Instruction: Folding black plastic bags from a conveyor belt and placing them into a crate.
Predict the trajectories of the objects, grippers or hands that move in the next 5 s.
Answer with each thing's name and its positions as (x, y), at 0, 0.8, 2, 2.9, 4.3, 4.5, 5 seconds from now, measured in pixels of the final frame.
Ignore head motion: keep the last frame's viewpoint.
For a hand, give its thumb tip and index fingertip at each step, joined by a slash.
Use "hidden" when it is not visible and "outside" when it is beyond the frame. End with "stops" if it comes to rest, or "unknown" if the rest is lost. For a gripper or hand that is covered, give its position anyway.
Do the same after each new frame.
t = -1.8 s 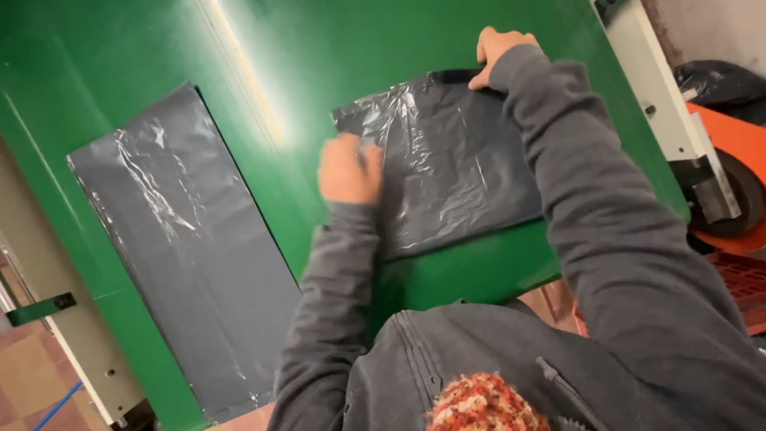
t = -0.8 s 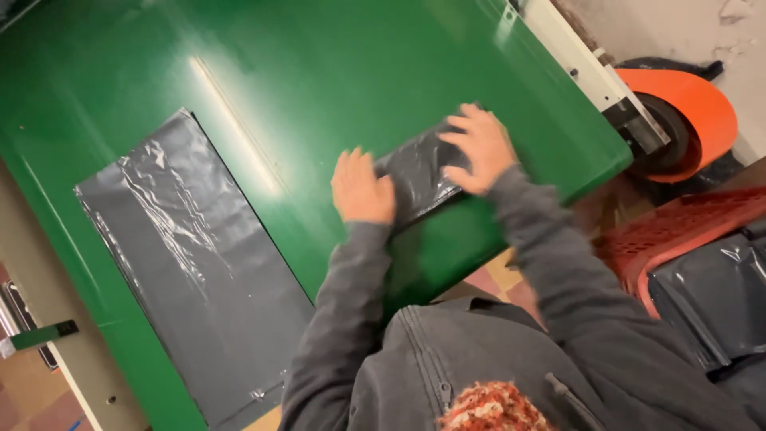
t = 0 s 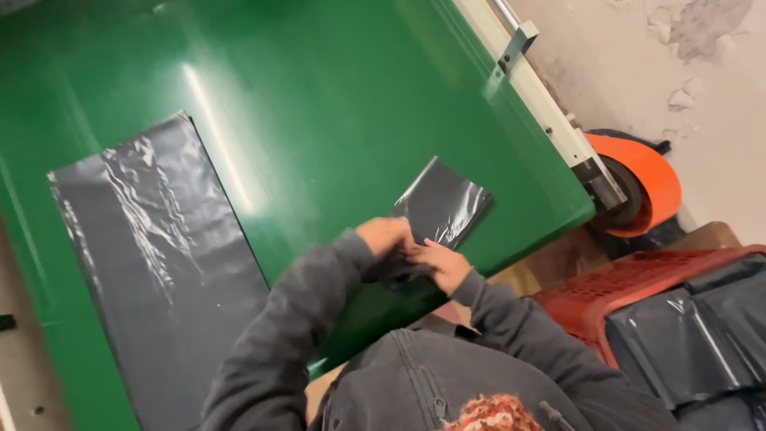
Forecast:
black plastic bag: (433, 215) (416, 282) (416, 282) (416, 282) (416, 282) (416, 282) (407, 205)
black plastic bag: (158, 275) (158, 275) (138, 299) (175, 271) (271, 271) (268, 278) (404, 206)
left hand: (408, 245)/(408, 246) (357, 310)/(332, 264) (64, 295)/(54, 289) (72, 255)/(152, 236) (245, 266)/(224, 258) (237, 285)/(221, 283) (389, 199)/(364, 190)
right hand: (434, 268)/(410, 256) (383, 275)/(387, 243) (219, 249)/(223, 235) (227, 249)/(210, 237) (293, 287)/(288, 281) (300, 286)/(308, 267) (430, 194)/(454, 177)

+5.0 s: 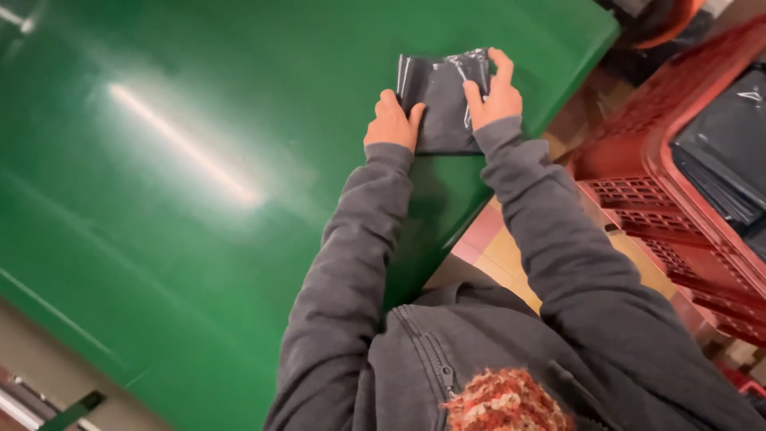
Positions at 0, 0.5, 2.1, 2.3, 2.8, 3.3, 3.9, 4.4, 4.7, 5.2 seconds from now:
black plastic bag: (448, 102) (513, 108) hidden hidden hidden hidden hidden hidden hidden hidden
black plastic bag: (443, 105) (505, 109) hidden hidden hidden hidden hidden hidden hidden hidden
black plastic bag: hidden hidden outside outside (393, 113) (350, 142) (345, 146) (324, 133) (329, 132) (344, 112)
left hand: (424, 104)/(392, 103) (465, 132)/(472, 105) (458, 195)/(449, 173) (445, 198)/(433, 172) (422, 210)/(422, 187) (321, 200)/(317, 193) (261, 150)/(248, 150) (252, 147)/(303, 114) (258, 170)/(287, 152) (346, 129)/(318, 99)
right hand: (471, 81)/(496, 48) (520, 103)/(528, 24) outside (648, 202)/(662, 163) (502, 106)/(551, 73) (482, 47)/(467, 71) (343, 69)/(331, 30) (331, 65)/(317, 58) (408, 99)/(389, 97) (312, 138)/(297, 94)

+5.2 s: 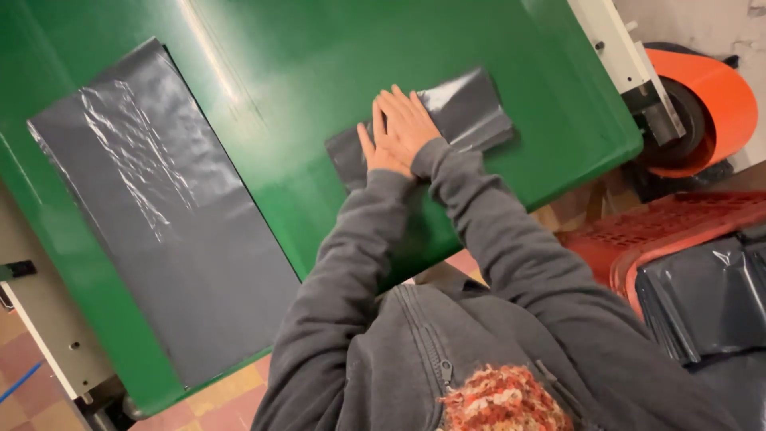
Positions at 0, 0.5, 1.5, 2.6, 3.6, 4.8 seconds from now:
black plastic bag: (431, 126) (438, 141) (410, 222) stops
black plastic bag: (165, 213) (165, 213) (133, 256) (196, 217) (168, 251) (254, 238)
left hand: (414, 143)/(399, 108) (404, 212)/(399, 204) (280, 323)/(252, 271) (145, 170)/(140, 170) (131, 260)/(144, 240) (238, 221)/(223, 219)
right hand: (385, 142)/(388, 97) (415, 214)/(405, 170) (313, 309)/(291, 264) (259, 144)/(262, 133) (296, 235)/(280, 229) (292, 234)/(299, 239)

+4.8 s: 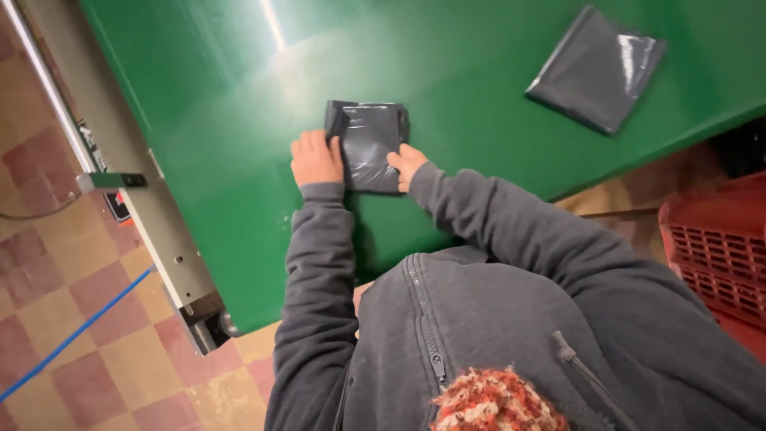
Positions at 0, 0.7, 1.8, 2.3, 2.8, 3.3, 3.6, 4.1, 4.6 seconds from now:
black plastic bag: (596, 69) (600, 45) outside hidden hidden hidden hidden hidden hidden
black plastic bag: (367, 146) (573, 52) (714, 130) outside hidden hidden hidden hidden hidden
black plastic bag: hidden hidden hidden hidden outside (480, 5) (470, 54) (452, 84) (401, 23)
left hand: (338, 137)/(323, 135) (532, 27)/(514, 15) (655, 138)/(677, 91) (530, 147)/(532, 130) (502, 196)/(496, 172) (501, 198)/(499, 151) (487, 204)/(499, 157) (452, 214)/(453, 200) (311, 4)/(306, 10)
right hand: (387, 154)/(394, 159) (596, 47)/(637, 10) outside outside (615, 106)/(645, 58) (592, 51)/(636, 20) (585, 92)/(637, 69) (639, 122)/(627, 99) outside

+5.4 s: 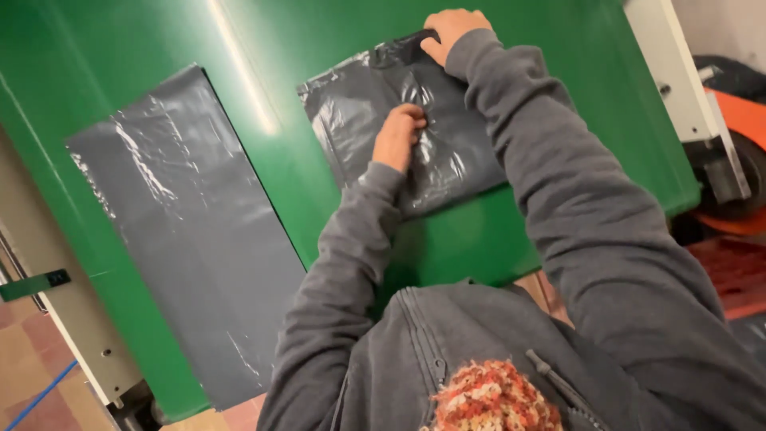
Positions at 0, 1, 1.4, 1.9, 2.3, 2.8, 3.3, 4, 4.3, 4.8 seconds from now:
black plastic bag: (407, 126) (470, 159) (482, 159) (491, 164) (475, 205) stops
black plastic bag: (191, 237) (191, 237) (191, 237) (191, 237) (265, 194) (302, 216) (318, 203) (300, 206) (299, 204) (326, 229)
left hand: (412, 116)/(419, 112) (414, 211)/(412, 202) (443, 140)/(446, 168) (449, 177)/(426, 161) (294, 347)/(266, 306) (210, 337)/(207, 327) (221, 150)/(213, 145) (176, 176)/(243, 169) (191, 208)/(204, 195) (295, 272)/(299, 267)
right hand: (423, 50)/(435, 30) (453, 218)/(447, 179) (493, 195)/(491, 199) (521, 195)/(527, 184) (335, 331)/(312, 292) (363, 292)/(355, 281) (323, 145)/(328, 133) (301, 188)/(296, 186) (326, 228)/(312, 223) (317, 286)/(292, 270)

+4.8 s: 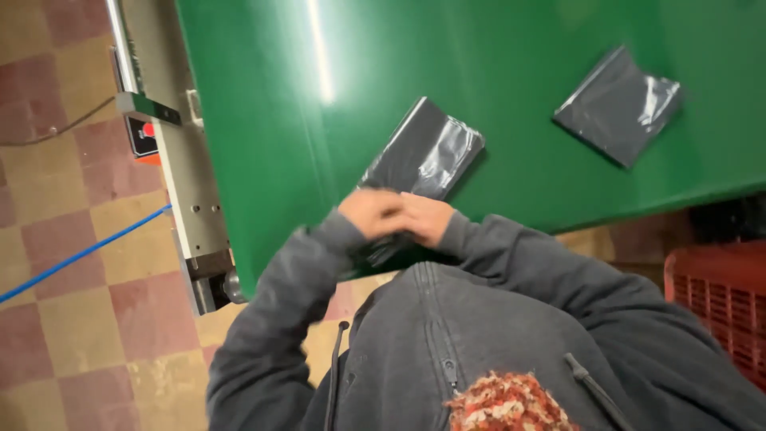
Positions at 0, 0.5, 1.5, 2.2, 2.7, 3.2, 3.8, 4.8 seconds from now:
black plastic bag: (619, 107) (619, 107) (582, 59) outside hidden hidden hidden hidden
black plastic bag: (415, 170) (440, 140) (564, 59) outside outside hidden hidden hidden
black plastic bag: hidden hidden hidden hidden hidden hidden outside (534, 62)
left hand: (399, 211)/(399, 207) (419, 130)/(395, 118) (552, 36)/(540, 20) outside (586, 173)/(599, 148) (523, 172)/(522, 156) (533, 196)/(537, 152) (498, 116)/(494, 116)
right hand: (414, 228)/(391, 211) (457, 159)/(450, 158) (589, 49)/outside outside unknown

